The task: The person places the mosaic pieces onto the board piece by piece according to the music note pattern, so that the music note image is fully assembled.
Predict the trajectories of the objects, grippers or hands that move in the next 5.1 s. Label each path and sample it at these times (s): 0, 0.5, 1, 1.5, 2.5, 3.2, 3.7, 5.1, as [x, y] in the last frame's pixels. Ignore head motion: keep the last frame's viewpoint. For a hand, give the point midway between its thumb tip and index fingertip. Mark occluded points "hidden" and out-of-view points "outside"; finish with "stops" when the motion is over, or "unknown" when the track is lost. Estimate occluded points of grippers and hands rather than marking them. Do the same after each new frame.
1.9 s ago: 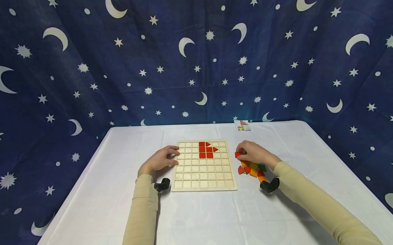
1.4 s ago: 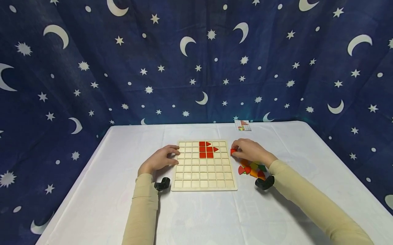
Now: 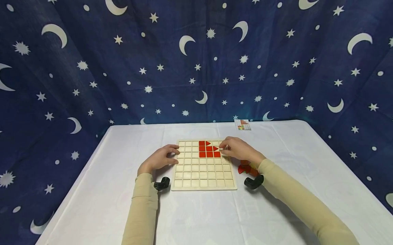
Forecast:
red triangular tile: hidden [250, 153] [250, 153] [248, 151] [225, 154] stops
right hand: [223, 152] [249, 154] [250, 157] [246, 155] [226, 156] [224, 155] [238, 154] [264, 176]

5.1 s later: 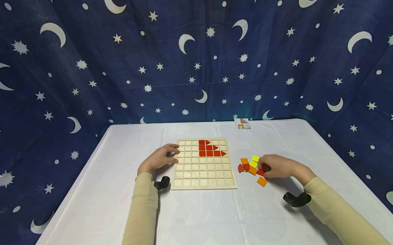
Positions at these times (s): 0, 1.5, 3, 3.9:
orange square tile: [244, 161] [231, 156] [202, 159] [203, 160]
right hand: [263, 175] [232, 158] [204, 161] [225, 155]

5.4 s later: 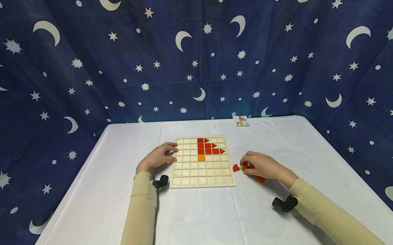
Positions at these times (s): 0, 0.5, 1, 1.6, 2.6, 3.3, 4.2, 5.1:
light green square tile: [241, 167] [243, 167] [243, 167] [241, 165] [211, 160] [201, 165] stops
right hand: [244, 171] [246, 169] [244, 169] [243, 168] [212, 162] [203, 167] [236, 159] [257, 167]

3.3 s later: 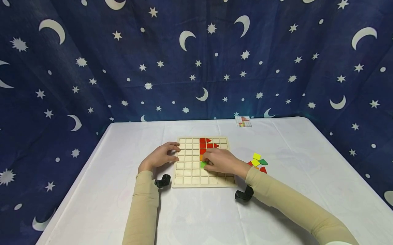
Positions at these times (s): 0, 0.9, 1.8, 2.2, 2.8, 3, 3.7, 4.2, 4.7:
orange square tile: hidden [256, 170] [256, 170] [254, 170] [248, 160] [236, 159] [205, 171] stops
right hand: [205, 167] [238, 159] [259, 168] [256, 173] [250, 164] [237, 162] [207, 173] [204, 174] [212, 172]

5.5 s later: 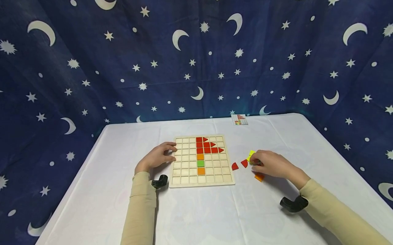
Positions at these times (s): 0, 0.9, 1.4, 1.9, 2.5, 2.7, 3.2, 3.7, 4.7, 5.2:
red quarter-circle tile: [235, 167] [235, 170] [239, 173] [239, 170] [235, 167] [238, 174] [237, 173] [229, 168] [201, 178] [201, 178]
right hand: [253, 168] [238, 171] [241, 173] [241, 173] [238, 170] [238, 169] [240, 176] [232, 172] [204, 180] [204, 180]

